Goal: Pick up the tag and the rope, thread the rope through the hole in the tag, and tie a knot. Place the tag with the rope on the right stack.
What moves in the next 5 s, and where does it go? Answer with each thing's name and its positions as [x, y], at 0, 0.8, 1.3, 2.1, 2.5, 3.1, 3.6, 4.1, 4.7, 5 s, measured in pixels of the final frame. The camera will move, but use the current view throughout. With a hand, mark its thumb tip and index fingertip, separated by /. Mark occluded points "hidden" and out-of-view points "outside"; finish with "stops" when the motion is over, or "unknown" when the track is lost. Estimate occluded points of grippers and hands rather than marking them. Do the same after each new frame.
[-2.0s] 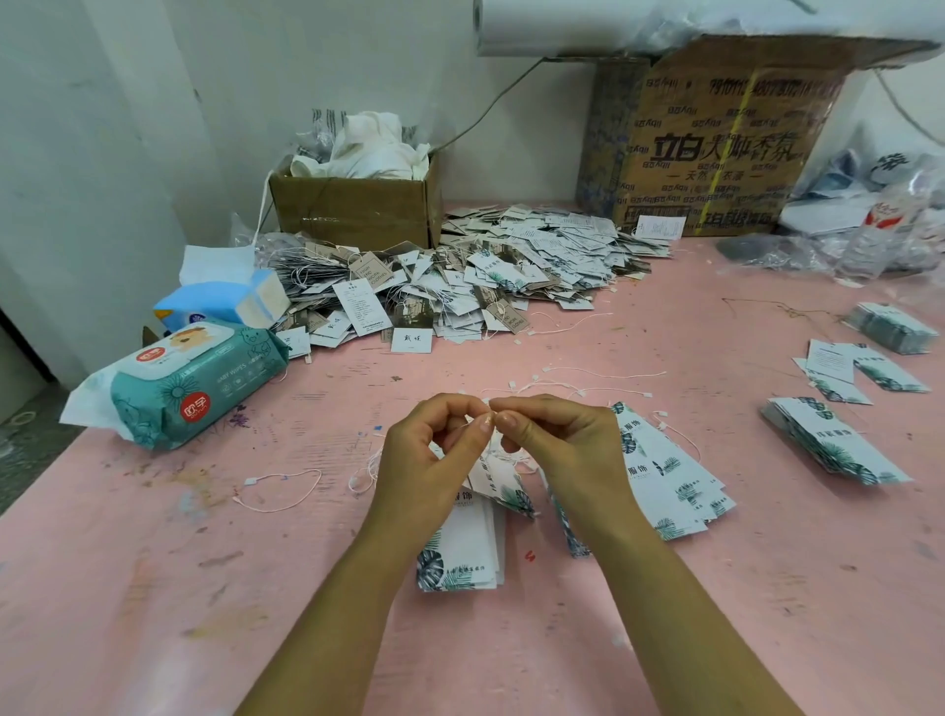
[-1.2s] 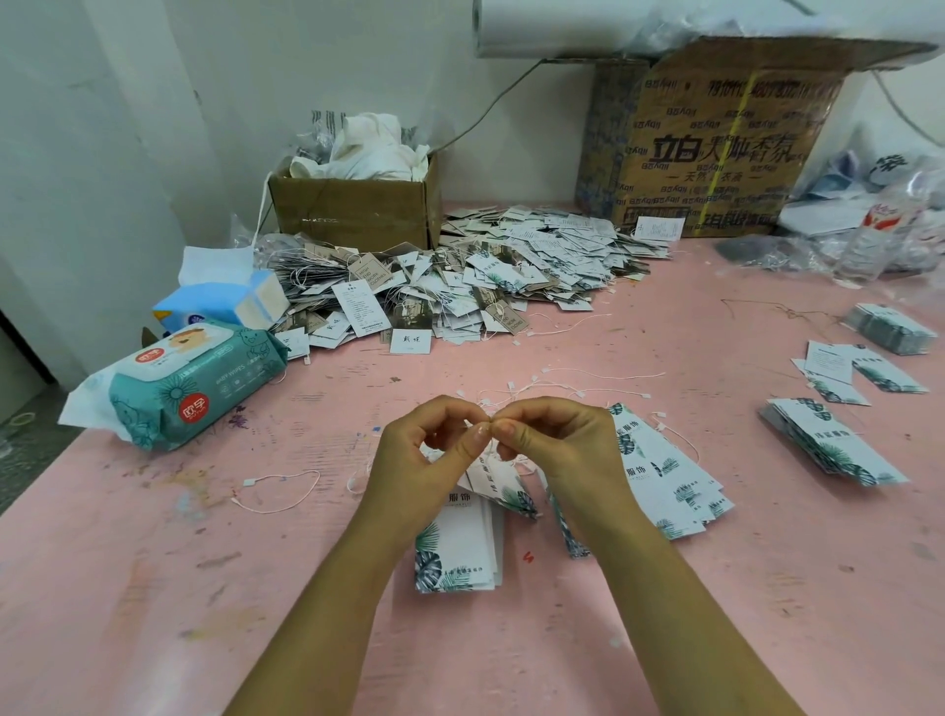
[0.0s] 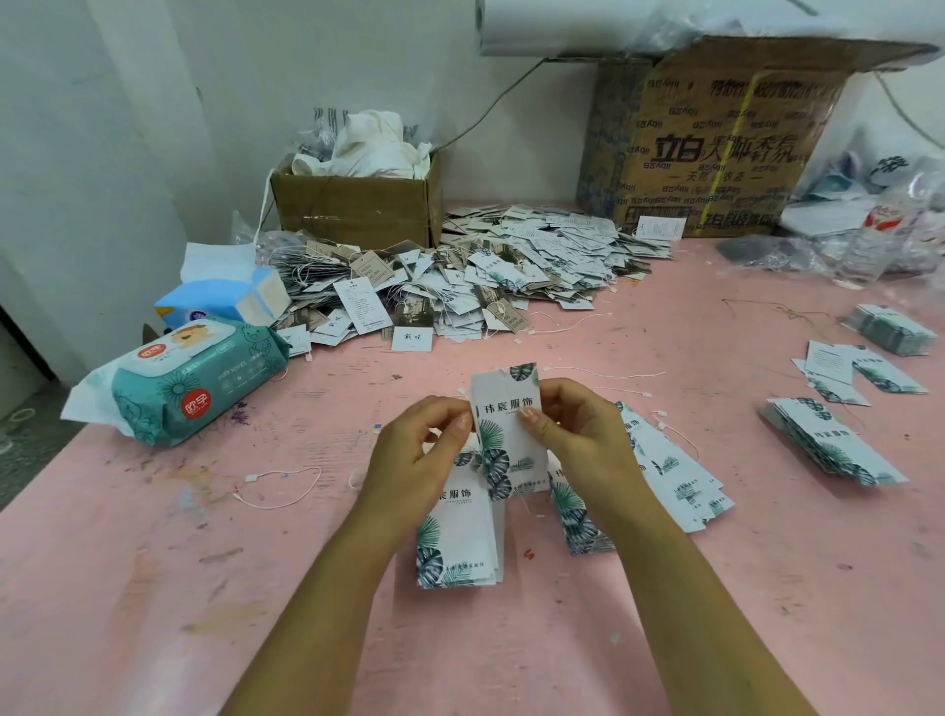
white leaf-print tag with string: [509, 431] [449, 395] [503, 397] stops
thin white string: hidden hidden hidden hidden [479, 430] [503, 427] [504, 410] [504, 399] [493, 419] [555, 392]
bundle of white strings: hidden [482, 463] [477, 438] [496, 447] stops
left hand: [470, 410]/[485, 417] [424, 398]/[433, 411] [442, 435]/[448, 418] [458, 417]/[466, 421] [481, 419]/[488, 415] [476, 417]/[483, 425] [479, 421]/[483, 426] [447, 403]/[457, 420] [480, 415]/[488, 418] [444, 476]/[459, 422]
right hand: [515, 411]/[514, 394] [494, 421]/[486, 404] [532, 411]/[545, 385] [526, 408]/[514, 391] [474, 445]/[465, 436] [532, 403]/[530, 410] [533, 389]/[529, 394] [539, 400]/[530, 412] [504, 424]/[484, 405] [561, 400]/[561, 362]

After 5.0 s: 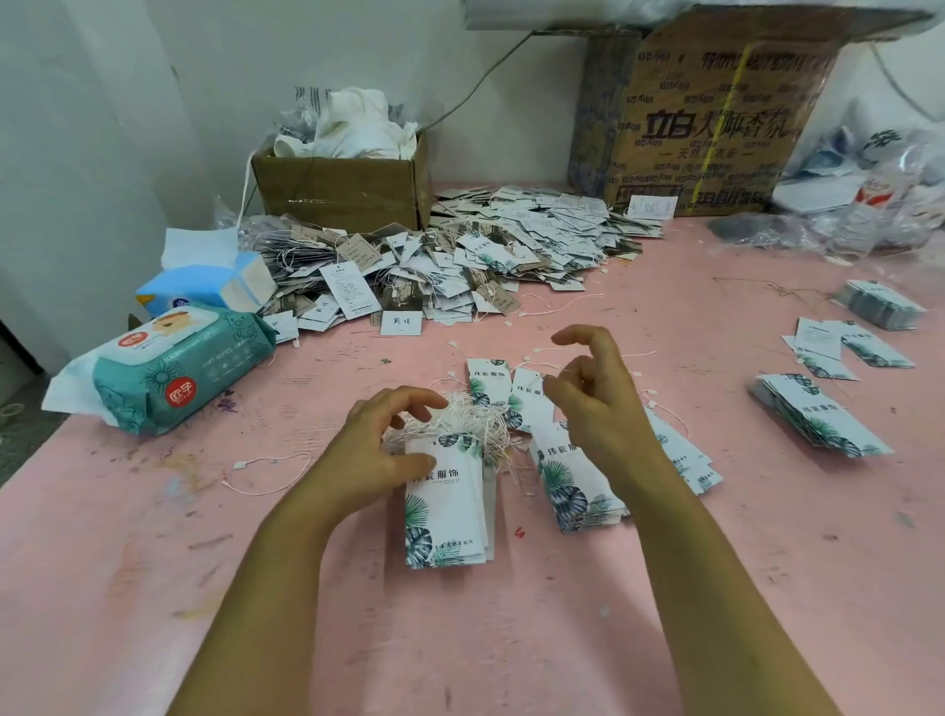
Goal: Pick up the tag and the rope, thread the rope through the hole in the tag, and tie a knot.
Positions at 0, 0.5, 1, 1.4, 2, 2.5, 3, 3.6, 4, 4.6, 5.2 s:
white leaf-print tag: [444, 500] [450, 491] [454, 469] [448, 455] [504, 452] [495, 451] [497, 451] [504, 463] [507, 465] stops
translucent leaf-print tag: [571, 475] [572, 469] [570, 452] [579, 443] [515, 449] [502, 449] [500, 451] [507, 463] [510, 465] stops
thin white string: [543, 372] hidden hidden hidden hidden hidden [520, 388] [516, 404] [521, 397] [502, 408] [495, 411]
left hand: [433, 458]/[447, 404] [452, 450]/[447, 400] [443, 433]/[433, 383] [436, 411]/[434, 385] [483, 409]/[475, 385] [474, 416]/[466, 383] [479, 420]/[478, 385] [484, 422]/[488, 385] [491, 424]/[496, 388] [502, 429]/[509, 391] [493, 421]/[494, 393]
right hand: [550, 379]/[549, 342] [552, 454]/[569, 400] [561, 433]/[578, 410] [574, 410]/[590, 417] [512, 416]/[528, 423] [512, 401]/[520, 406] [514, 389]/[513, 402] [515, 408]/[513, 383] [520, 393]/[520, 400] [503, 401]/[508, 406] [482, 414]/[481, 385]

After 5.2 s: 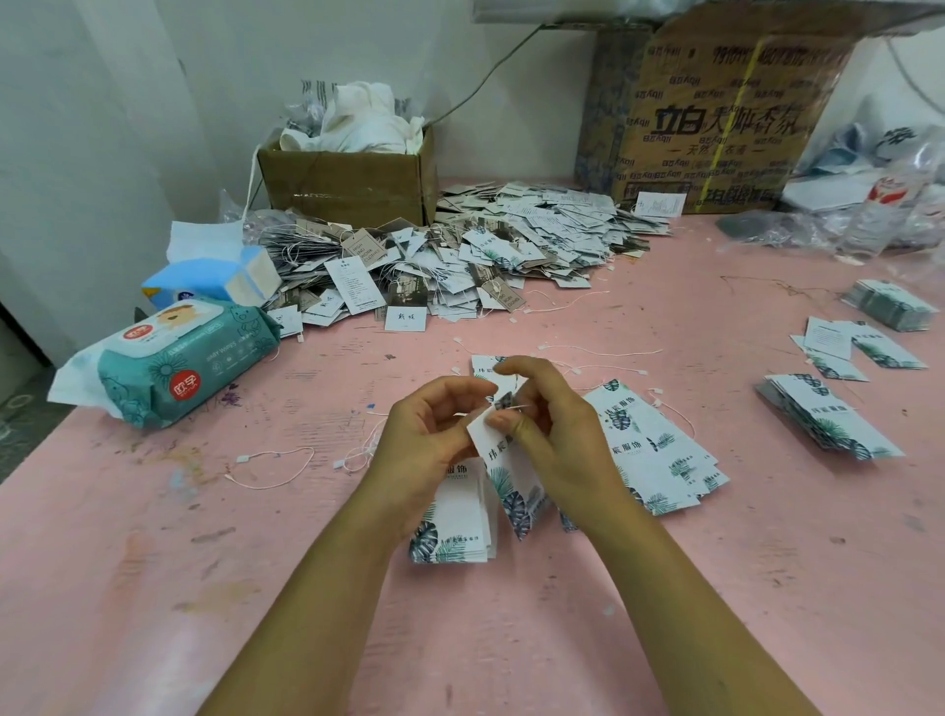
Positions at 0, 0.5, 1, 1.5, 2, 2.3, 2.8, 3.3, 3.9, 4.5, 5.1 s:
white leaf-print tag: [511, 469] [513, 491] [513, 495] [522, 471] [513, 480] [516, 483] [519, 506] [520, 506] [520, 505] [517, 504] [505, 500]
translucent leaf-print tag: [515, 469] [518, 490] [518, 494] [526, 470] [518, 479] [520, 481] [524, 503] [524, 503] [524, 502] [523, 501] [513, 497]
thin white string: [499, 407] [488, 407] [497, 410] [500, 400] [506, 406] [504, 406] [507, 419] [506, 420] [503, 424] [498, 422] [470, 402]
left hand: [497, 418]/[498, 390] [483, 401]/[488, 379] [498, 408]/[501, 396] [452, 384]/[458, 389] [467, 386]/[468, 397] [475, 391]/[481, 389] [507, 419]/[512, 423] [506, 428]/[510, 432] [500, 428]/[508, 425] [495, 417]/[503, 417] [468, 388]/[470, 384]
right hand: [487, 410]/[485, 381] [486, 409]/[483, 412] [483, 414]/[479, 411] [540, 397]/[535, 392] [563, 401]/[557, 383] [542, 398]/[541, 387] [506, 412]/[505, 405] [502, 418]/[505, 406] [498, 421]/[502, 419] [493, 419]/[495, 412] [484, 449]/[478, 398]

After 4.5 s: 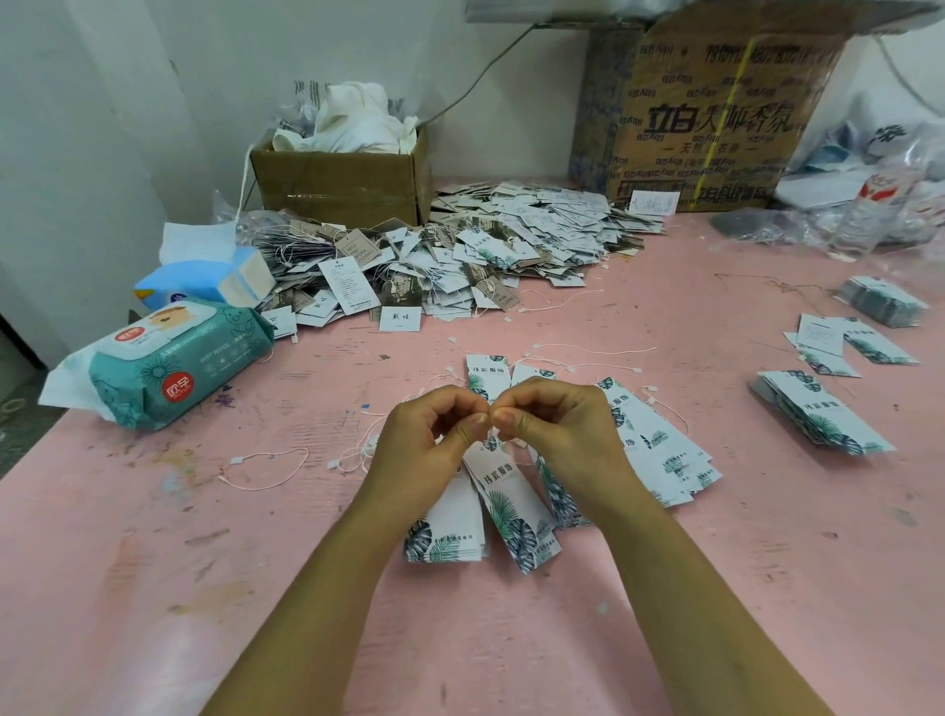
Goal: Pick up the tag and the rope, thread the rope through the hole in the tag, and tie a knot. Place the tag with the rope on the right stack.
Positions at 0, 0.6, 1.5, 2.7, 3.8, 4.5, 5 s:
white leaf-print tag: [511, 502] [497, 498] [498, 408] [546, 387] stops
translucent leaf-print tag: [517, 499] [506, 495] [512, 402] [548, 388] stops
thin white string: [492, 421] [464, 401] hidden hidden hidden hidden hidden
thin white string: hidden hidden hidden hidden [491, 422] [512, 395] [496, 426]
bundle of white strings: hidden hidden hidden [466, 409] hidden [477, 426] [480, 431]
left hand: [489, 416]/[496, 416] [461, 387]/[463, 383] [487, 410]/[477, 432] [477, 418]/[486, 417] [487, 427]/[509, 398] [495, 431]/[503, 403] [483, 421]/[488, 399]
right hand: [486, 417]/[489, 411] [479, 448]/[472, 397] [519, 378]/[529, 381] [511, 427]/[487, 431] [491, 419]/[481, 416] [533, 383]/[520, 375] [488, 432]/[474, 405]

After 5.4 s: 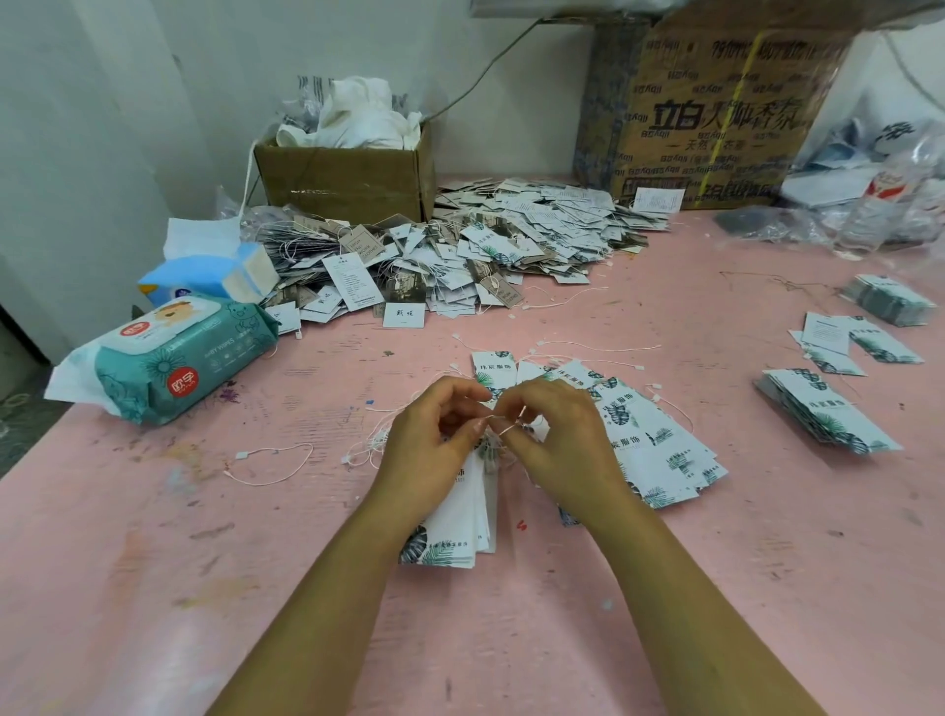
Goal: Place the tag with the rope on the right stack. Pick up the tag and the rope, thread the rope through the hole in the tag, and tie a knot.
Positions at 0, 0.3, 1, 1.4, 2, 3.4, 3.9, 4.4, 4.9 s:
white leaf-print tag: [443, 517] [443, 517] [443, 517] [443, 517] [443, 517] [443, 478] [443, 438] [491, 446] [497, 440]
translucent leaf-print tag: [571, 478] [571, 478] [571, 478] [571, 478] [571, 478] [577, 462] [595, 393] [521, 428] [519, 431]
thin white string: [503, 422] [497, 410] [503, 396] [513, 391] [525, 375] hidden hidden hidden [542, 372]
bundle of white strings: [484, 430] [486, 433] [469, 411] [477, 426] [486, 420] stops
left hand: [483, 422]/[492, 395] [474, 426]/[494, 423] [485, 404]/[488, 369] [499, 412]/[507, 396] [472, 379]/[468, 395] [450, 429]/[434, 383] [439, 397]/[421, 363] [482, 403]/[455, 373] [488, 408]/[474, 372]
right hand: [492, 420]/[491, 418] [508, 411]/[491, 398] [508, 400]/[491, 375] [525, 378]/[525, 361] [585, 390]/[569, 365] [555, 434]/[570, 390] [593, 370]/[596, 392] [514, 386]/[545, 421] [550, 375]/[552, 345]

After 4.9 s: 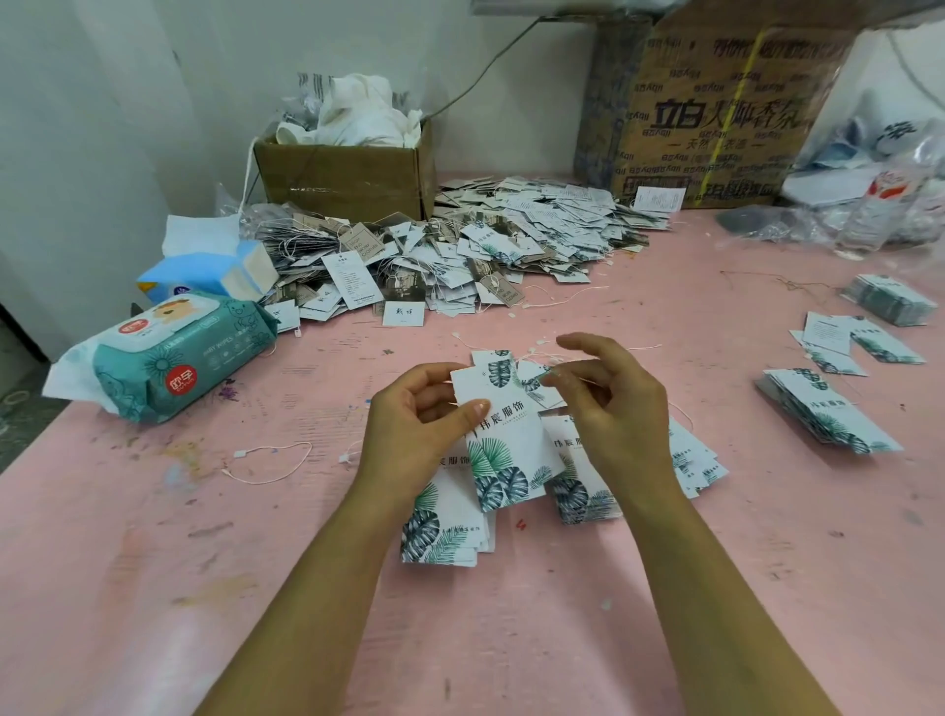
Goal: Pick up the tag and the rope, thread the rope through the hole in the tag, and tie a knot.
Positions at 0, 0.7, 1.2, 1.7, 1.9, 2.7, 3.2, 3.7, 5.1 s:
white leaf-print tag: [496, 438] [494, 452] [498, 461] [513, 463] [521, 461] [505, 449] [494, 430] [491, 442] [504, 456]
translucent leaf-print tag: [518, 430] [525, 439] [522, 452] [524, 457] [530, 456] [517, 443] [500, 427] [497, 440] [509, 455]
thin white string: [542, 371] [518, 377] [505, 391] [506, 393] [496, 386] [485, 387] [465, 374] [477, 385] [492, 414]
left hand: [487, 407]/[474, 371] [492, 405]/[492, 377] [501, 408]/[508, 389] [499, 406]/[515, 391] [479, 398]/[507, 394] [468, 389]/[477, 394] [412, 367]/[413, 365] [403, 364]/[403, 359] [494, 410]/[492, 408]
right hand: [550, 374]/[552, 344] [521, 373]/[519, 360] [510, 389]/[513, 387] [509, 389]/[514, 390] [513, 385]/[514, 382] [522, 382]/[499, 371] [531, 388]/[520, 387] [553, 387]/[541, 386] [500, 406]/[496, 404]

